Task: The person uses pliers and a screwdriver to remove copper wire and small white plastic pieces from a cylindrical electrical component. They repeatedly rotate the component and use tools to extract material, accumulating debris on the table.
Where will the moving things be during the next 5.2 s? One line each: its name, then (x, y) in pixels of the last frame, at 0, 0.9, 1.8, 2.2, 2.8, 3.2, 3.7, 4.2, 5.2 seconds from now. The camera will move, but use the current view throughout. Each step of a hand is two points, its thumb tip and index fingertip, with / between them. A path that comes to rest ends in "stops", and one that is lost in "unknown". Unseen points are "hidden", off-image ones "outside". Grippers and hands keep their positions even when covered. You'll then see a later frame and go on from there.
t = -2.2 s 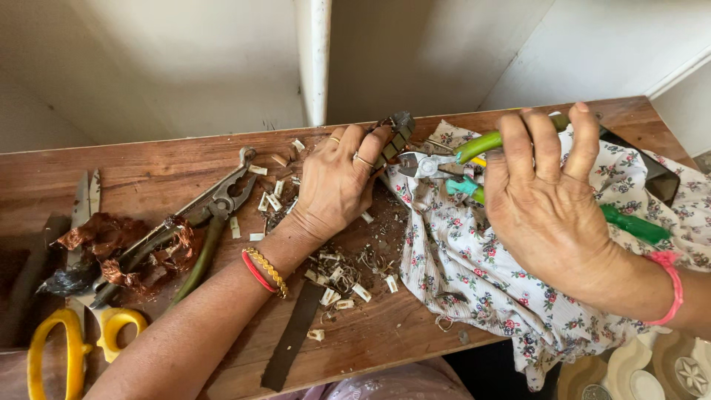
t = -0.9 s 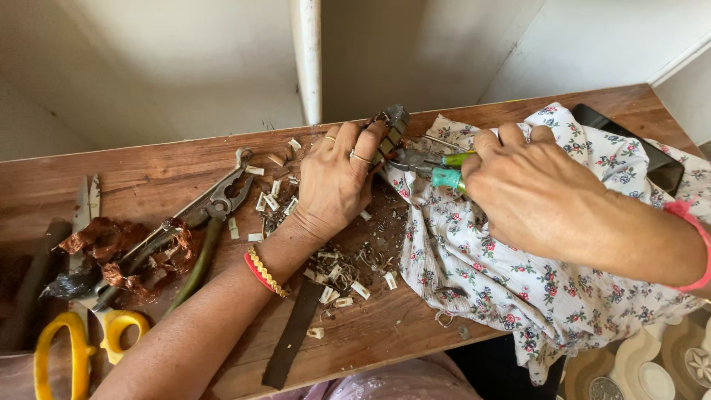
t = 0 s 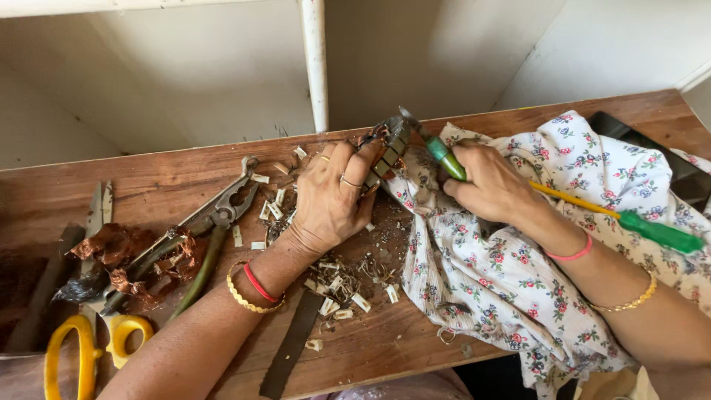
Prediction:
round motor stator with copper windings: (384, 153) (374, 206) (373, 158) (389, 166) (382, 164) (385, 166) (389, 166) (391, 167) (377, 158)
green-handled cutting pliers: (431, 143) (434, 142) (457, 120) (461, 118) (463, 122) (461, 105) (441, 99) (448, 93) (426, 92)
left hand: (368, 189)/(374, 143) (363, 186)/(413, 165) (344, 114)/(357, 105) (364, 163)/(361, 148) (378, 151)/(366, 124) (383, 163)/(369, 139) (385, 161)/(367, 142) (388, 162)/(370, 139) (369, 162)/(354, 137)
right hand: (449, 183)/(458, 178) (446, 184)/(450, 167) (453, 164)/(458, 159) (461, 164)/(461, 151) (472, 155)/(467, 127) (501, 127)/(487, 103) (486, 89)/(487, 66) (496, 87)/(497, 46) (498, 62)/(476, 26)

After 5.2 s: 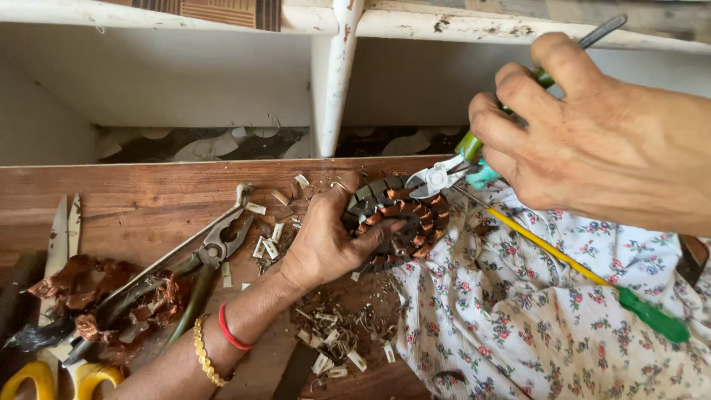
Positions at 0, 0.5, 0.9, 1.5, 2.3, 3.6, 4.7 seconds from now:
round motor stator with copper windings: (398, 222) (403, 212) (403, 220) (410, 245) (413, 244) stops
green-handled cutting pliers: (464, 167) (477, 168) (466, 171) (490, 205) (493, 209) (505, 197) (497, 192)
left hand: (389, 225)/(376, 194) (393, 225)/(382, 194) (398, 224)/(382, 195) (409, 246)/(397, 212) (413, 244)/(397, 216) (414, 246)/(402, 212) (417, 242)/(401, 211)
right hand: (552, 157)/(535, 112) (529, 162)/(521, 137) (538, 186)/(530, 136) (570, 231)/(564, 179) (560, 225)/(551, 154) (587, 213)/(575, 174) (585, 202)/(556, 182)

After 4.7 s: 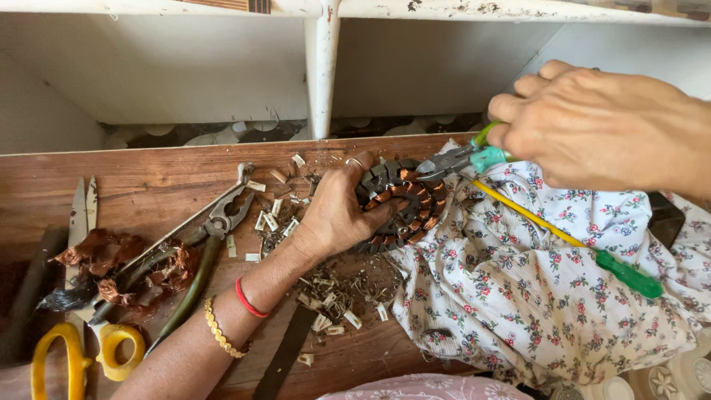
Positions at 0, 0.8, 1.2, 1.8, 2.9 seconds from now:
green-handled cutting pliers: (472, 153) (468, 153) (463, 150) (460, 142) (474, 162)
right hand: (552, 157)/(527, 140) (552, 156)/(510, 131) (533, 137)/(531, 120) (489, 115)/(490, 103) (561, 164)/(554, 150)

